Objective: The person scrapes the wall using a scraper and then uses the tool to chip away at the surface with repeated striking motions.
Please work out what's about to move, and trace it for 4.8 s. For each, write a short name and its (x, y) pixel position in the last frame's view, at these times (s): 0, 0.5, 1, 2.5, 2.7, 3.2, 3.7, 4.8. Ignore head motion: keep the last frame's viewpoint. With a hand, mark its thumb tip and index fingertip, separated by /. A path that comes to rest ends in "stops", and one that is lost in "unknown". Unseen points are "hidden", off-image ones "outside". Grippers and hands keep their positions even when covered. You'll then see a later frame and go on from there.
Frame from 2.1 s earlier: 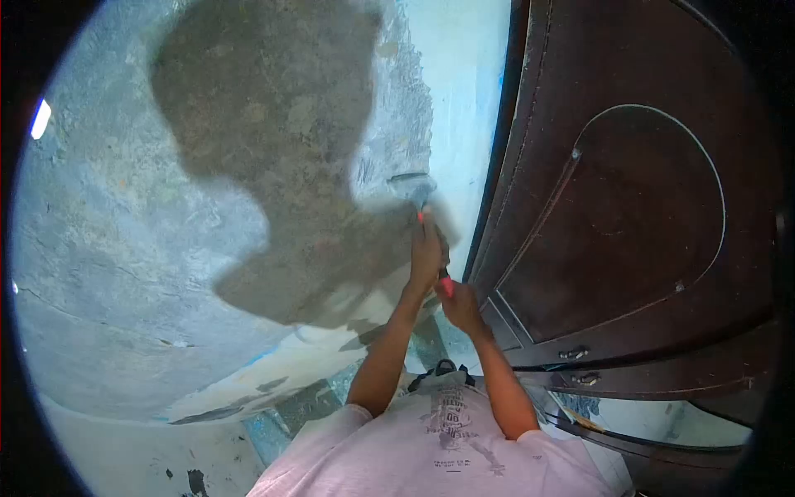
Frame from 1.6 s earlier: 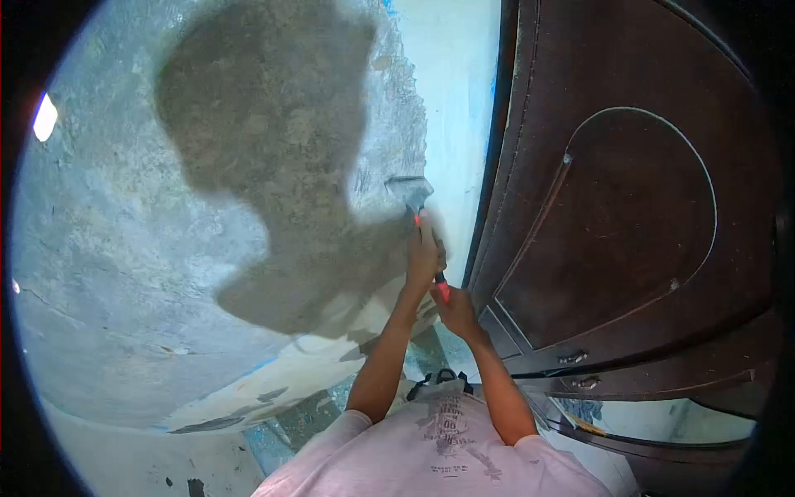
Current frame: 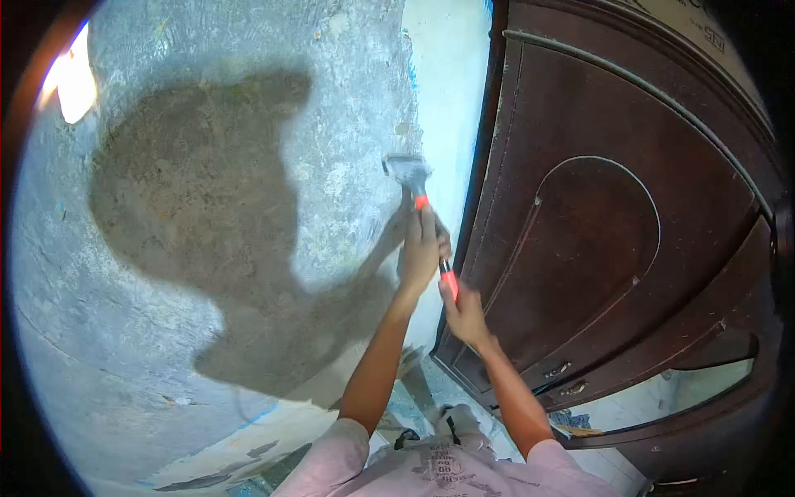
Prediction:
metal scraper with orange and black handle: (421, 204) (424, 216) (425, 188) (424, 161) (417, 205) (419, 205) (418, 209) (426, 148)
left hand: (426, 206)/(436, 227) (429, 208)/(440, 229) (432, 184)/(442, 207) (430, 173)/(440, 191) (424, 207)/(433, 223) (427, 203)/(437, 220) (423, 207)/(433, 226) (432, 147)/(448, 167)
right hand: (443, 283)/(443, 289) (453, 287)/(456, 293) (455, 270)/(459, 279) (441, 260)/(445, 281) (434, 287)/(437, 296) (440, 283)/(446, 294) (436, 289)/(440, 300) (455, 250)/(459, 271)

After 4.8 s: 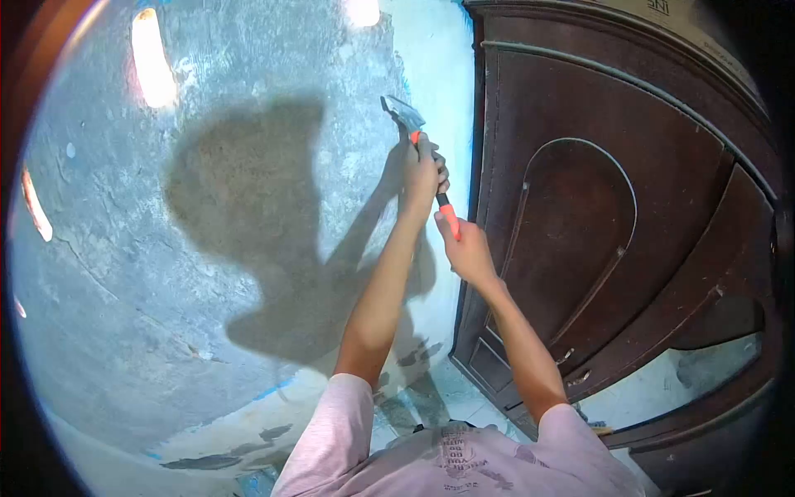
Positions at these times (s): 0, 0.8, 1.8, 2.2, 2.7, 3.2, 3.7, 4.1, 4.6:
metal scraper with orange and black handle: (416, 139) (416, 161) (412, 124) (408, 114) (414, 130) (420, 163) (421, 178) (421, 166) (422, 172)
left hand: (420, 138)/(436, 154) (416, 158)/(429, 173) (418, 128)/(430, 152) (415, 117)/(427, 144) (422, 132)/(431, 156) (427, 165)/(439, 188) (427, 173)/(438, 193) (427, 164)/(436, 188) (427, 165)/(438, 188)
right hand: (441, 216)/(449, 239) (442, 230)/(443, 244) (440, 200)/(446, 233) (438, 194)/(444, 220) (441, 208)/(447, 235) (447, 235)/(451, 252) (445, 243)/(451, 259) (445, 234)/(448, 250) (449, 236)/(453, 252)

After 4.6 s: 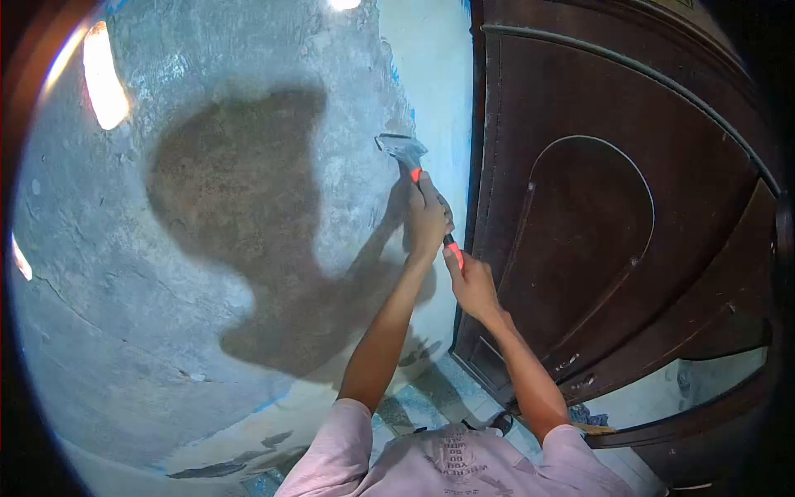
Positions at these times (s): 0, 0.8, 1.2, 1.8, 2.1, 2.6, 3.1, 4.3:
metal scraper with orange and black handle: (416, 175) (415, 167) (413, 161) (413, 141) (412, 131) (412, 133) (413, 149) (421, 158)
left hand: (422, 168)/(435, 193) (420, 157)/(433, 184) (418, 153)/(432, 179) (421, 138)/(434, 166) (420, 129)/(434, 159) (418, 129)/(433, 158) (417, 142)/(433, 172) (426, 148)/(439, 176)
right hand: (448, 248)/(453, 263) (451, 239)/(458, 256) (449, 234)/(457, 253) (452, 224)/(460, 242) (450, 217)/(457, 237) (453, 217)/(460, 236) (453, 228)/(460, 244) (457, 233)/(463, 249)

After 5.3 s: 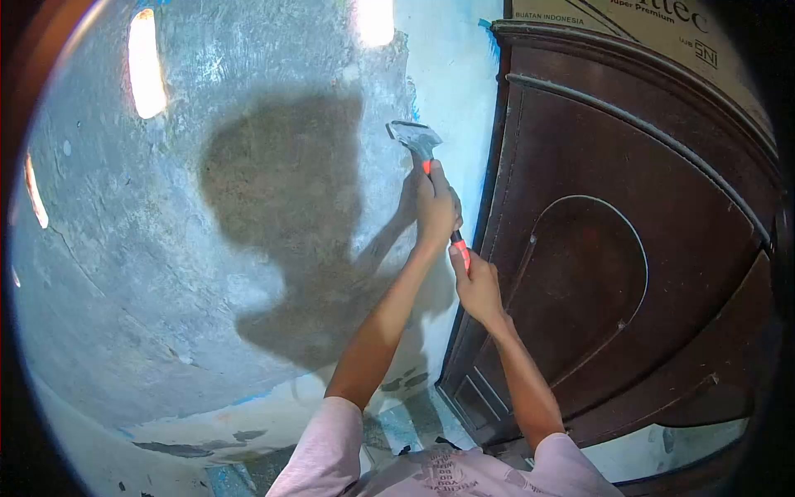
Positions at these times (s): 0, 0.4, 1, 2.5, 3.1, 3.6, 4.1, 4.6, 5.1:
metal scraper with orange and black handle: (427, 168) (427, 167) (422, 182) (417, 164) (422, 180) (423, 155) (415, 168) (409, 172) (412, 158)
left hand: (434, 167)/(445, 192) (433, 167)/(444, 195) (427, 172)/(439, 203) (424, 158)/(434, 190) (427, 166)/(439, 195) (429, 152)/(442, 182) (423, 158)/(436, 188) (415, 156)/(428, 188) (418, 152)/(431, 182)

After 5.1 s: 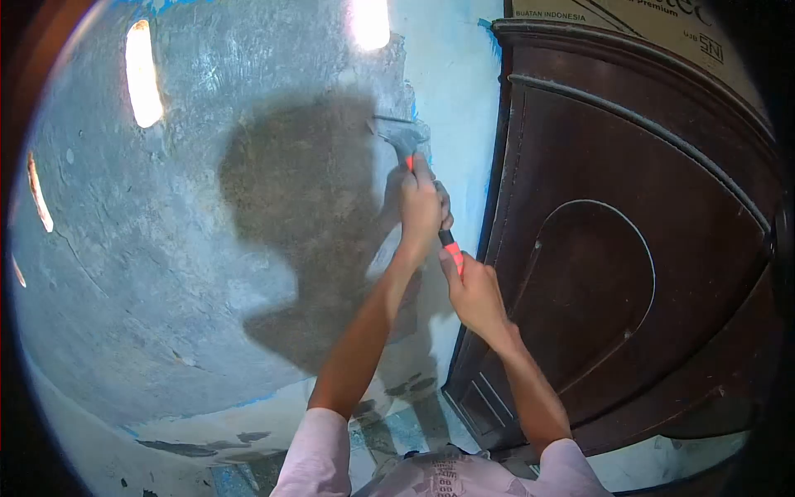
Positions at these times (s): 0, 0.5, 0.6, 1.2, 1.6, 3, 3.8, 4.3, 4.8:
metal scraper with orange and black handle: (410, 163) (411, 170) (412, 178) (412, 174) (401, 151) (418, 178) (410, 146) (410, 172) (414, 172)
left hand: (417, 157)/(430, 188) (417, 160)/(432, 188) (417, 163)/(432, 191) (418, 163)/(432, 192) (406, 144)/(423, 179) (429, 187)/(436, 196) (420, 154)/(435, 168) (421, 172)/(436, 188) (423, 169)/(437, 184)
right hand: (446, 255)/(454, 278) (446, 262)/(455, 277) (445, 263)/(456, 278) (445, 264)/(453, 284) (432, 250)/(438, 268) (436, 274)/(433, 261) (443, 252)/(433, 242) (453, 270)/(440, 260) (457, 267)/(444, 257)

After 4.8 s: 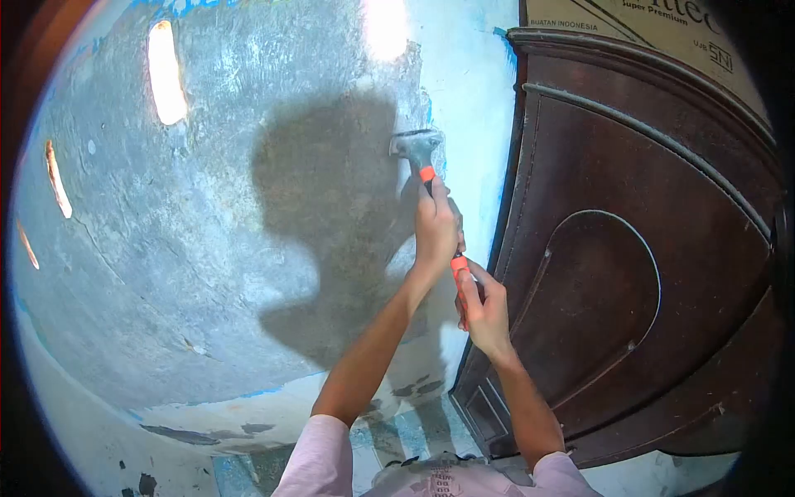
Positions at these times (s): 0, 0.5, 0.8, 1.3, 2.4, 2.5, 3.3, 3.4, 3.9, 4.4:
metal scraper with orange and black handle: (427, 178) (430, 157) (425, 148) (425, 168) (432, 160) (430, 168) (432, 160) (436, 145) (432, 163) (435, 145)
left hand: (436, 175)/(449, 190) (439, 162)/(451, 186) (434, 155)/(448, 178) (436, 168)/(448, 188) (428, 158)/(452, 179) (427, 165)/(452, 185) (427, 151)/(450, 174) (427, 144)/(450, 168) (425, 152)/(450, 175) (427, 142)/(452, 167)
right hand: (465, 271)/(453, 261) (467, 258)/(456, 249) (464, 253)/(455, 246) (462, 266)/(456, 256) (462, 272)/(468, 233) (464, 277)/(468, 239) (464, 273)/(469, 230) (466, 268)/(473, 224) (462, 274)/(470, 232) (462, 267)/(469, 226)

